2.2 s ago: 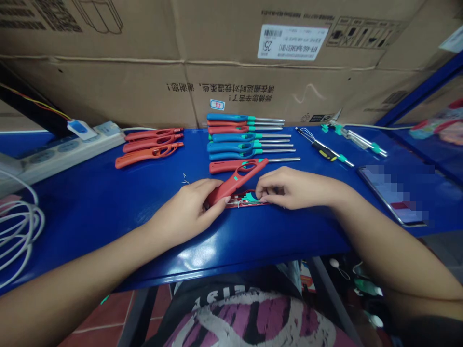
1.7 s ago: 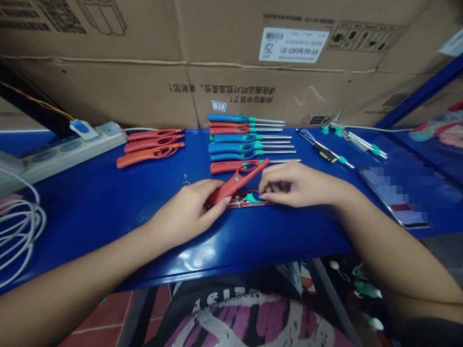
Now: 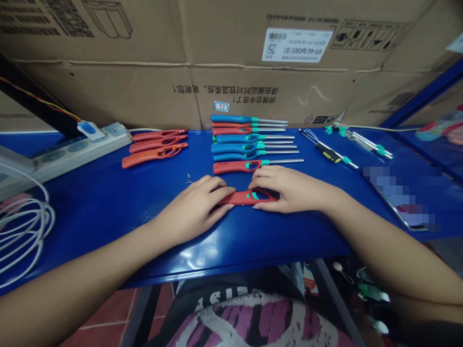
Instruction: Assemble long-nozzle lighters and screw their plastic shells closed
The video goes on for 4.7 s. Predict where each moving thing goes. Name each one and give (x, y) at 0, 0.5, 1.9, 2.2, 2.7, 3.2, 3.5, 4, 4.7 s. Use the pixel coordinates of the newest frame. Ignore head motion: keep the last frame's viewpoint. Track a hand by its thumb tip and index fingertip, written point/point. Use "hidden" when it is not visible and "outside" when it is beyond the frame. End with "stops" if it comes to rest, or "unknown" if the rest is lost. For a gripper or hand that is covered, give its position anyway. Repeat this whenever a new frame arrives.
red long-nozzle lighter: (247, 198) (244, 198) (232, 191) (232, 190) (232, 192) (242, 195) (253, 192) (257, 195) (256, 200)
black and yellow screwdriver: (327, 152) (327, 152) (327, 152) (327, 152) (327, 152) (327, 152) (327, 152) (329, 154) (330, 101)
left hand: (232, 206)/(238, 193) (229, 207)/(238, 191) (230, 201)/(228, 186) (230, 201)/(227, 183) (232, 203)/(229, 186) (235, 208)/(233, 185) (229, 203)/(232, 186) (225, 201)/(230, 194) (234, 209)/(238, 197)
right hand: (256, 207)/(252, 195) (253, 204)/(252, 195) (269, 185)/(266, 167) (268, 185)/(265, 182) (255, 193)/(249, 189) (265, 199)/(268, 196) (280, 187)/(286, 182) (329, 154)/(334, 153) (286, 135)/(286, 134)

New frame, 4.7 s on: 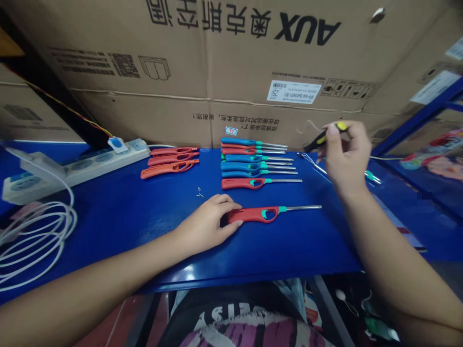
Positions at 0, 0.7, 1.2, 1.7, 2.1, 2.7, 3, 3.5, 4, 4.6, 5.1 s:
black and yellow screwdriver: (321, 138) (209, 174) (267, 150) (269, 176) (270, 176) (273, 177) (276, 181) (278, 180) (277, 183) (244, 177) (251, 177)
left hand: (241, 221)/(244, 211) (240, 226)/(248, 213) (243, 228)/(250, 213) (245, 215)/(244, 203) (244, 213)/(243, 212) (244, 215)/(245, 217) (245, 217)/(246, 220) (246, 219)/(246, 221) (246, 221)/(246, 222) (246, 224)/(244, 229) (243, 231)/(245, 211)
right hand: (287, 159)/(287, 158) (209, 174)/(214, 169) (268, 137)/(273, 137) (273, 157)/(274, 166) (273, 157)/(274, 166) (275, 157)/(278, 166) (278, 160)/(279, 169) (281, 160)/(283, 168) (281, 162)/(280, 170) (236, 197)/(232, 156) (243, 188)/(244, 152)

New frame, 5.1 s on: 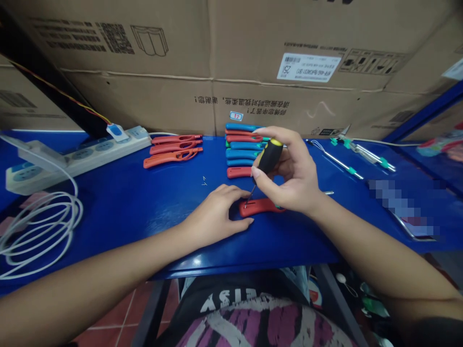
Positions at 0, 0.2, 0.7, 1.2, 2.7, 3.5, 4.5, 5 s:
red long-nozzle lighter: (263, 206) (262, 206) (254, 209) (257, 207) (265, 205) stops
black and yellow screwdriver: (266, 162) (265, 164) (263, 176) (257, 172) (270, 176) (261, 170) (265, 177) (265, 173)
left hand: (251, 220)/(252, 200) (249, 215)/(254, 203) (249, 216)/(251, 208) (249, 215)/(248, 204) (248, 216)/(249, 210) stops
right hand: (254, 175)/(256, 134) (252, 177)/(253, 139) (252, 191)/(248, 158) (257, 195)/(242, 147) (254, 186)/(249, 158) (258, 177)/(243, 145) (271, 175)/(250, 153) (278, 168)/(251, 147)

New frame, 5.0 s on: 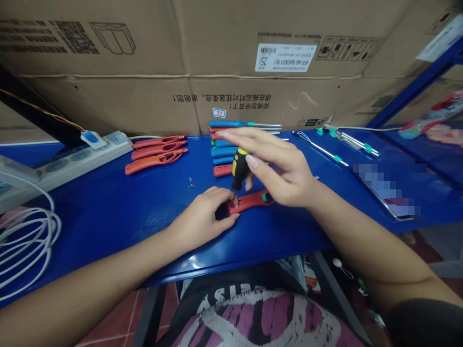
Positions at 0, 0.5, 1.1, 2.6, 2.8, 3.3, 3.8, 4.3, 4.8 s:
red long-nozzle lighter: (255, 200) (253, 202) (254, 201) (253, 204) (253, 202) (239, 208) (255, 199) (252, 195) (238, 129)
black and yellow screwdriver: (239, 171) (248, 174) (248, 174) (236, 181) (233, 176) (230, 181) (305, 111) (319, 129) (313, 150)
left hand: (235, 214)/(236, 210) (235, 214)/(237, 210) (236, 213)/(237, 210) (237, 213)/(238, 208) (237, 214)/(237, 210) (238, 213)/(240, 207) (233, 212)/(236, 209) (231, 204)/(237, 191) (220, 138)/(221, 134)
right hand: (251, 164)/(223, 145) (235, 188)/(224, 159) (237, 183)/(228, 161) (234, 186)/(220, 166) (241, 172)/(217, 158) (222, 189)/(210, 170) (311, 93)/(312, 66) (307, 131)/(307, 132) (312, 164)/(305, 154)

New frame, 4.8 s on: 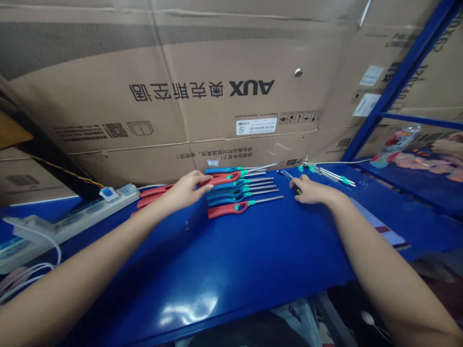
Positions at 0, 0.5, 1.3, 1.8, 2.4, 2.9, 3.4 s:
left hand: (212, 186)/(214, 181) (218, 179)/(218, 179) (209, 171)/(208, 169) (221, 183)/(226, 178) (220, 187)/(221, 179) (216, 184)/(217, 178) (217, 184)/(217, 177)
right hand: (298, 199)/(291, 190) (296, 197)/(289, 191) (285, 189)/(283, 185) (273, 183)/(271, 173) (271, 183)/(269, 175) (264, 180)/(262, 177) (261, 174)/(263, 170)

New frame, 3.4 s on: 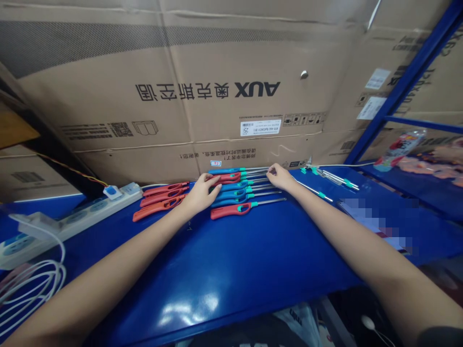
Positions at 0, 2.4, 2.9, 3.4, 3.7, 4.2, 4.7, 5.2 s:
orange lighter shell half: (157, 207) (167, 203) (168, 206) (204, 226) (235, 243) (234, 229) (237, 231) (232, 225)
orange lighter shell half: hidden hidden hidden hidden hidden (239, 236) (254, 254) (254, 253)
left hand: (220, 184)/(220, 177) (155, 213)/(157, 205) (155, 214)/(161, 209) unknown
right hand: (264, 175)/(266, 171) (272, 183)/(268, 182) (271, 184)/(269, 183) (256, 200)/(252, 195) (250, 252)/(254, 247) (252, 226)/(256, 226) (261, 241)/(280, 238) (303, 184)/(304, 184)

